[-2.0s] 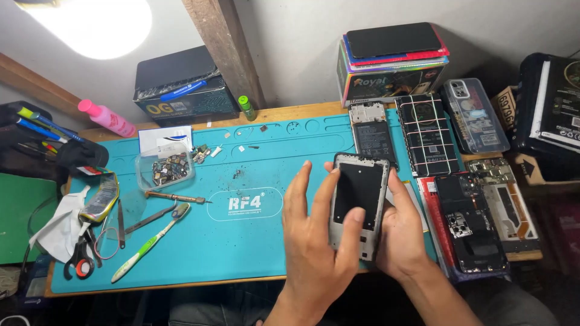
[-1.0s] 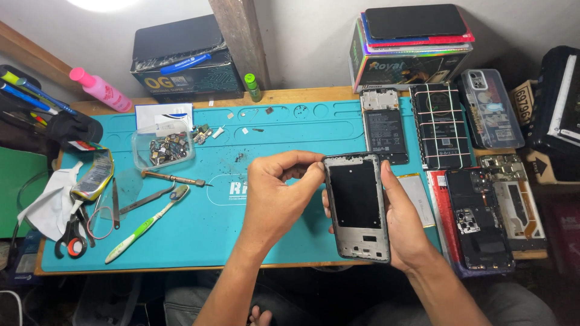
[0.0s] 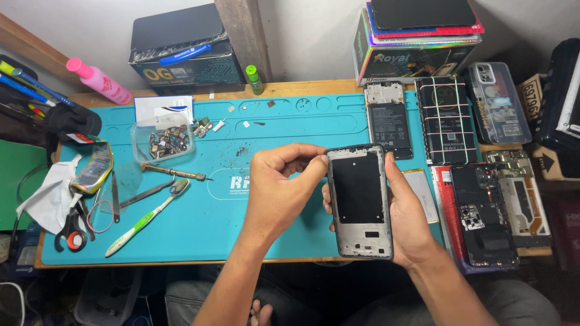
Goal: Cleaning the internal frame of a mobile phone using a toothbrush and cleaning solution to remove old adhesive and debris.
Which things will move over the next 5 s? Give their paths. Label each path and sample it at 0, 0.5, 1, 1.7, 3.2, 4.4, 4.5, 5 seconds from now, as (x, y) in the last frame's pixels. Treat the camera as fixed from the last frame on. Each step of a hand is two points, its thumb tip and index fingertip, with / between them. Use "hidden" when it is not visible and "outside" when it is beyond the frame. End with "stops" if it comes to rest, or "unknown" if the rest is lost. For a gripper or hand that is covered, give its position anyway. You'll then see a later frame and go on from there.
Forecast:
phone internal frame: (360, 201) (360, 199) (346, 186) (345, 186) (371, 197) (364, 207) (364, 208) (355, 216)
curved metal tweezers: (144, 194) (144, 194) (144, 194) (144, 194) (144, 194) (150, 196) (152, 194) (235, 200)
left hand: (323, 163)/(329, 155) (323, 161)/(334, 155) (308, 169)/(325, 152) (311, 168)/(327, 155) (381, 205)/(370, 155) (162, 200)/(157, 185) (167, 196)/(165, 183) (274, 199)/(272, 183)
right hand: (391, 153)/(331, 165) (393, 154)/(331, 164) (317, 213)/(336, 153) (320, 216)/(330, 162) (400, 163)/(370, 155) (371, 164)/(333, 150) (370, 166)/(330, 152) (362, 180)/(332, 173)

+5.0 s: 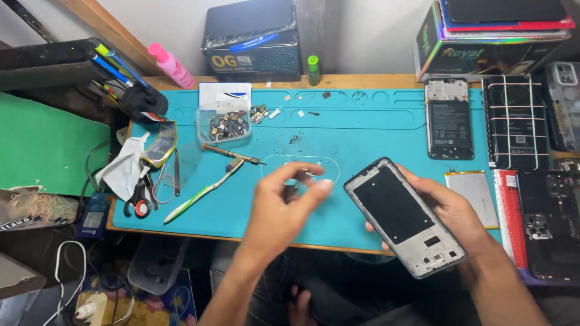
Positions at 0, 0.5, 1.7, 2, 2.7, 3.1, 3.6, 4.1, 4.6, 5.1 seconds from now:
phone internal frame: (403, 216) (450, 141) (467, 163) (467, 162) (469, 161) (467, 163) (469, 157) (459, 145) (455, 141) (439, 133)
curved metal tweezers: (297, 184) (374, 199) (373, 180) (376, 181) (378, 181) (377, 178) (376, 183) (380, 188) (375, 188) (368, 180)
left hand: (326, 189)/(324, 173) (374, 172)/(380, 169) (387, 178)/(389, 164) (389, 179)/(393, 169) (393, 179)/(397, 169) (392, 176)/(395, 168) (388, 183)/(388, 167) (390, 190)/(389, 176) (385, 187)/(382, 172) (373, 178)/(376, 163)
right hand: (416, 179)/(382, 170) (401, 210)/(416, 144) (407, 202)/(445, 128) (411, 195)/(446, 131) (410, 194)/(447, 131) (408, 193)/(445, 133) (415, 195)/(437, 129) (418, 191)/(423, 121) (411, 186)/(416, 122) (397, 167)/(396, 143)

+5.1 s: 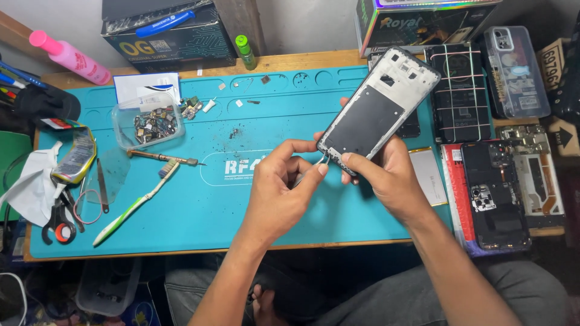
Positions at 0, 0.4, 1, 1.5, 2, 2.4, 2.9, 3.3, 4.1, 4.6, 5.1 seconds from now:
phone internal frame: (380, 112) (377, 111) (414, 107) (422, 104) (418, 105) (406, 105) (404, 106) (403, 106) (397, 109) stops
curved metal tweezers: (305, 176) (305, 176) hidden hidden (325, 172) (322, 166) (322, 168) (322, 169) (319, 171) stops
right hand: (340, 155)/(337, 128) (344, 162)/(340, 108) (376, 158)/(377, 96) (380, 154)/(387, 87) (374, 157)/(378, 91) (368, 156)/(365, 97) (363, 158)/(362, 98) (364, 158)/(361, 98) (359, 160)/(357, 102) stops

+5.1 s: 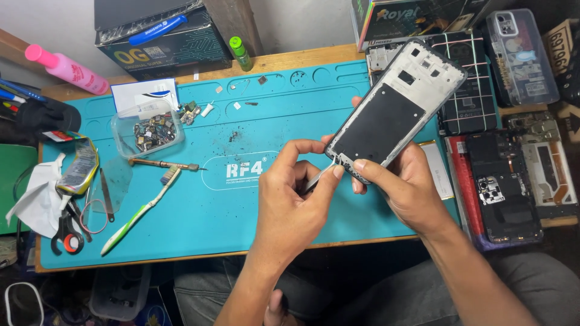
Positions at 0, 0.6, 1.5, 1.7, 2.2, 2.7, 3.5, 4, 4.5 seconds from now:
phone internal frame: (395, 110) (397, 111) (398, 111) (396, 112) (398, 111) (412, 112) (403, 119) (399, 130) (397, 127)
curved metal tweezers: (315, 179) (315, 178) (315, 181) (314, 180) (314, 179) (300, 172) (296, 164) (290, 164) (288, 162)
left hand: (336, 170)/(328, 153) (335, 169)/(328, 150) (336, 173)/(328, 149) (335, 170)/(327, 149) (335, 171)/(328, 150) (323, 166)/(327, 163) (319, 161)/(325, 163) (314, 164)/(319, 168) (309, 162)/(318, 171)
right hand: (358, 169)/(352, 107) (357, 168)/(356, 106) (356, 167)/(357, 104) (356, 166)/(357, 103) (356, 167)/(358, 102) (354, 169)/(369, 99) (343, 175)/(363, 107) (337, 180)/(348, 125) (336, 181)/(355, 116)

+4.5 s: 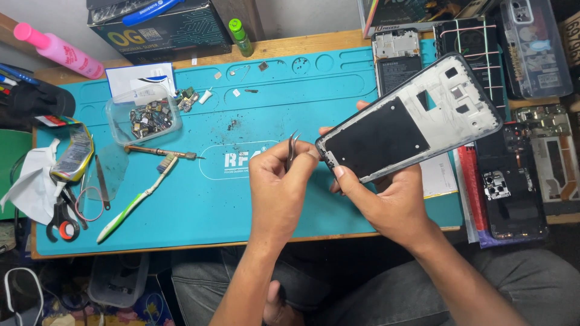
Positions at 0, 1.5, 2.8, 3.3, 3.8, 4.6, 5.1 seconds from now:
phone internal frame: (408, 120) (410, 112) (360, 184) (362, 179) (360, 179) (369, 186) (334, 101)
curved metal tweezers: (291, 154) (298, 157) (277, 161) (291, 167) (285, 167) (280, 173) (294, 184)
left hand: (313, 155)/(321, 164) (306, 162)/(317, 167) (294, 151)/(298, 138) (306, 155)/(308, 146) (302, 154)/(308, 146) (309, 162)/(307, 162) (290, 150)/(291, 166)
right hand: (341, 175)/(362, 107) (400, 148)/(363, 96) (371, 138)/(321, 128) (375, 136)/(324, 136) (375, 138)/(324, 139) (375, 142)/(328, 153) (423, 155)/(372, 92)

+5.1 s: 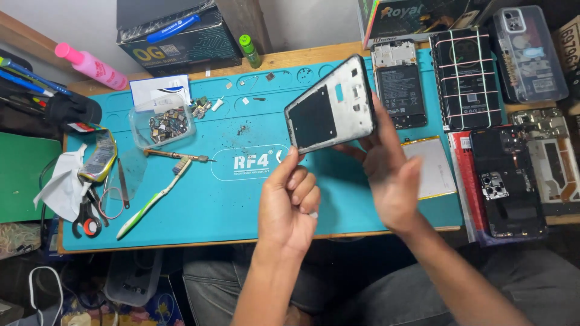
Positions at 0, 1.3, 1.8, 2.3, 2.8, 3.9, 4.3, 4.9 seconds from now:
phone internal frame: (330, 107) (406, 117) (403, 114) (402, 110) (402, 112) (412, 132) (420, 154) (408, 115)
curved metal tweezers: (295, 184) (323, 178) stops
left hand: (291, 153)/(292, 167) (335, 177)/(338, 160) (333, 177)/(339, 163) (334, 179)/(338, 166) (333, 178)/(338, 162) (336, 176)/(339, 163) (340, 173)/(342, 159) (337, 178)/(340, 166)
right hand: (408, 153)/(364, 99) (372, 126)/(390, 79) (369, 125)/(380, 79) (369, 126)/(375, 79) (366, 126)/(376, 79) (372, 134)/(392, 90) (374, 146)/(405, 99) (375, 124)/(391, 76)

